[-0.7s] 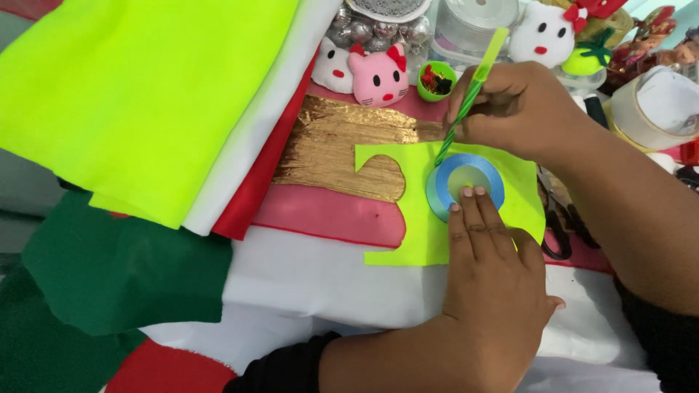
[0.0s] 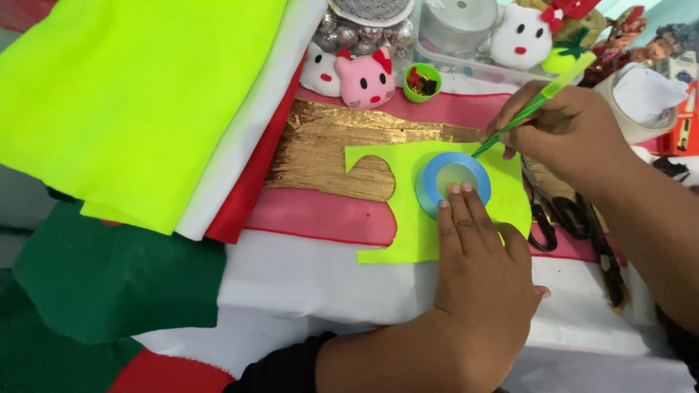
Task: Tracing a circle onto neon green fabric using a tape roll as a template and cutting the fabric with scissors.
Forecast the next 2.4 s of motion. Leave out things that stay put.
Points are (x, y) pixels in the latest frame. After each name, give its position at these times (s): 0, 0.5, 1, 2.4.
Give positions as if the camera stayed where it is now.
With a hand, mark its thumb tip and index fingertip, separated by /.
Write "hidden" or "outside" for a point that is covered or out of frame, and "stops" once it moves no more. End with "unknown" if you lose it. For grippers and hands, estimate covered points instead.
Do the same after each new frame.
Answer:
green pen: (534, 105) (568, 175) (629, 113) (586, 89)
blue tape roll: (452, 184) (453, 184) (453, 185) (542, 117)
left hand: (544, 290)/(494, 225) (543, 288)/(497, 225) (543, 290)/(504, 227) (571, 344)/(536, 267)
right hand: (514, 134)/(497, 136) (545, 192)/(525, 179) (590, 106)/(585, 108) (520, 143)/(567, 88)

